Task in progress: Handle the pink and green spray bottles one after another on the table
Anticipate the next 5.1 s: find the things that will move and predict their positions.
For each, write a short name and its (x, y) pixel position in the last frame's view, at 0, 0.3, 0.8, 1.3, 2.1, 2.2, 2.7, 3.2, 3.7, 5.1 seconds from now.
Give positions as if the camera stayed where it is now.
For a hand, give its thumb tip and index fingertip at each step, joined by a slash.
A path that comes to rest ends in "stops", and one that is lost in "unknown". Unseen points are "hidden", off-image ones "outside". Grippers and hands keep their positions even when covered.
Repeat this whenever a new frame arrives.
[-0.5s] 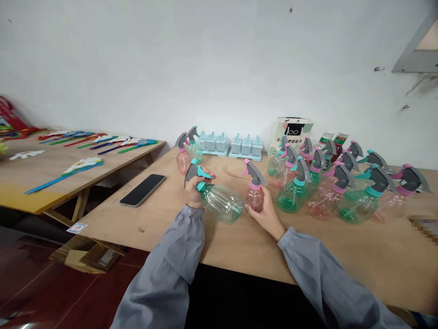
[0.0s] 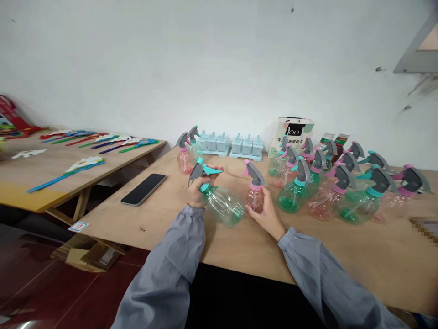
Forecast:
green spray bottle with teal collar: (220, 200) (216, 201) (167, 186) (173, 173) stops
pink spray bottle: (255, 194) (255, 194) (254, 196) (254, 196) (245, 199) (247, 200) (243, 204) (241, 208) hidden hidden
green spray bottle with teal collar: (294, 192) (294, 192) (294, 192) (294, 192) (294, 192) (294, 192) (283, 194) (273, 195) stops
left hand: (208, 177)/(210, 170) (204, 177)/(206, 175) (176, 169)/(171, 166) (176, 167)/(169, 165) (259, 188)/(247, 165) (255, 185)/(247, 168) (235, 181)/(238, 173) (230, 185)/(233, 178) unknown
right hand: (247, 205)/(256, 186) (247, 205)/(257, 186) (246, 207)/(256, 188) (244, 207)/(255, 188) (249, 212)/(262, 186) (270, 203)/(291, 181) (276, 190)/(291, 178) (268, 193)/(279, 181) stops

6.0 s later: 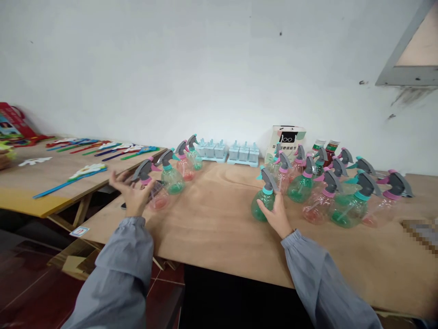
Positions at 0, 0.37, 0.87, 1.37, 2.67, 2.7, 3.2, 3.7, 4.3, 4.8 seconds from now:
green spray bottle with teal collar: (264, 201) (255, 202) (239, 208) (230, 214) (237, 219) (238, 219) (238, 218) (226, 201) (210, 192) (211, 161)
pink spray bottle: (281, 176) (281, 176) (281, 176) (275, 178) (265, 192) (265, 192) (264, 192) (265, 192) (268, 192) (264, 190)
left hand: (154, 179)/(123, 169) (218, 194)/(207, 176) (243, 189)/(239, 175) (228, 185)/(235, 178) (229, 193)/(231, 189) (229, 193)/(233, 188) (231, 194)/(235, 185) (228, 185)/(229, 175) (216, 199)/(203, 184) (216, 166)/(207, 160)
right hand: (259, 199)/(267, 190) (253, 205)/(258, 190) (274, 185)/(288, 172) (267, 181)/(281, 172) (260, 196)/(271, 183) (260, 196)/(271, 183) (260, 196)/(270, 183) (260, 196)/(270, 183) (259, 196)/(270, 183) (255, 199)/(266, 184)

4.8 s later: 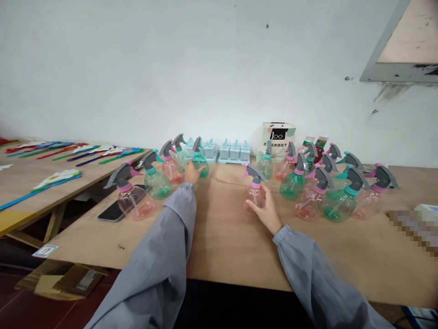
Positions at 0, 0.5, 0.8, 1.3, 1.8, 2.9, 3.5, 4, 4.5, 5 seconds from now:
pink spray bottle: (255, 194) (252, 194) (243, 198) (220, 207) (218, 210) (222, 214) (220, 213) (216, 212) (197, 197) (190, 180)
green spray bottle with teal collar: (266, 164) (266, 164) (266, 164) (264, 165) (256, 174) (252, 201) stops
left hand: (206, 167)/(196, 161) (210, 159)/(202, 155) (242, 201)/(230, 170) (225, 190)/(225, 176) (216, 186)/(220, 176) (213, 193)/(214, 189) (211, 191)/(215, 184) (210, 191)/(213, 186) (201, 177)/(204, 172) (198, 172)/(185, 170)
right hand: (247, 200)/(258, 184) (246, 203)/(254, 185) (235, 211)/(246, 188) (260, 163)/(275, 157) (251, 176)/(263, 169) (246, 207)/(256, 191) stops

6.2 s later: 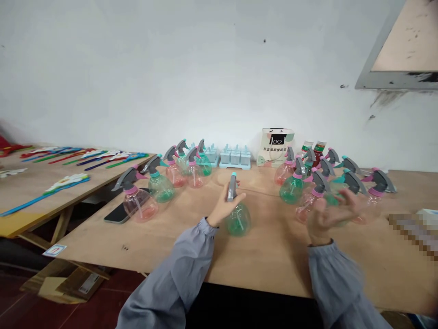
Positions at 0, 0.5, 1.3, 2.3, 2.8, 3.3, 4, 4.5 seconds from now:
green spray bottle with teal collar: (237, 212) (227, 222) (225, 224) (219, 221) (172, 200) (175, 195) (182, 185) (182, 185)
pink spray bottle: (311, 202) (285, 206) (259, 207) (261, 207) (260, 207) (260, 207) (255, 208) (231, 212)
left hand: (244, 194)/(239, 182) (224, 193)/(231, 185) (221, 196)/(227, 190) (217, 191)/(222, 191) (181, 179)/(177, 178) (182, 187)/(174, 185) unknown
right hand: (320, 199)/(344, 188) (280, 197)/(285, 196) (255, 200)/(259, 195) (255, 201)/(260, 197) (254, 201)/(259, 198) (254, 202)/(259, 198) (250, 207)/(254, 197) (280, 193)/(279, 185)

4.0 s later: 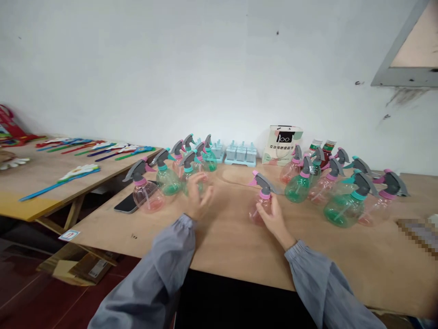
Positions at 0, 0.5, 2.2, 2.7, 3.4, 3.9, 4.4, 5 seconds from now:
pink spray bottle: (261, 205) (237, 208) (236, 210) (237, 211) (197, 198) (174, 195) stops
green spray bottle with pink collar: (298, 185) (298, 185) (264, 196) (265, 196) (265, 197) (265, 197) (264, 198) (246, 204)
right hand: (256, 204)/(260, 194) (287, 191)/(287, 183) (260, 203)/(267, 185) (260, 203)/(268, 185) (260, 203)/(268, 185) (260, 202)/(268, 186) (257, 203)/(268, 187) (254, 203)/(254, 189)

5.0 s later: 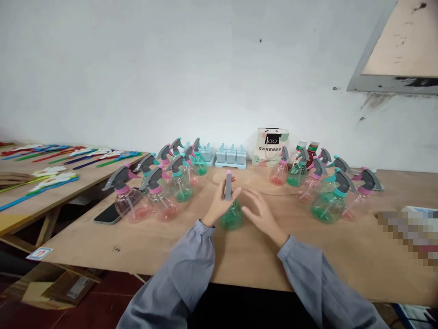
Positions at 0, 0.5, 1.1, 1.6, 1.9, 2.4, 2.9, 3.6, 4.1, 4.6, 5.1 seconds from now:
green spray bottle with pink collar: (231, 208) (228, 214) (228, 222) (230, 221) (228, 222) (226, 223) (224, 222) (214, 205) (214, 187) (214, 164) (215, 160)
pink spray bottle: (279, 170) (278, 169) (261, 198) (260, 198) (261, 197) (260, 198) (260, 198) (260, 198) (259, 199) (255, 201) (251, 201)
left hand: (243, 190)/(233, 176) (232, 189)/(233, 183) (225, 195)/(229, 190) (227, 195)/(230, 192) (229, 196)/(233, 191) (231, 197)/(235, 191) (227, 194)/(229, 192) (224, 194)/(218, 190) (219, 195)/(208, 179) (218, 169)/(209, 160) unknown
right hand: (243, 206)/(243, 192) (270, 169)/(284, 164) (254, 203)/(265, 188) (254, 204)/(265, 187) (254, 203)/(265, 187) (254, 204)/(265, 187) (254, 203)/(264, 187) (254, 204)/(264, 188) (253, 204)/(263, 188) (250, 207)/(260, 191) (246, 209)/(257, 192)

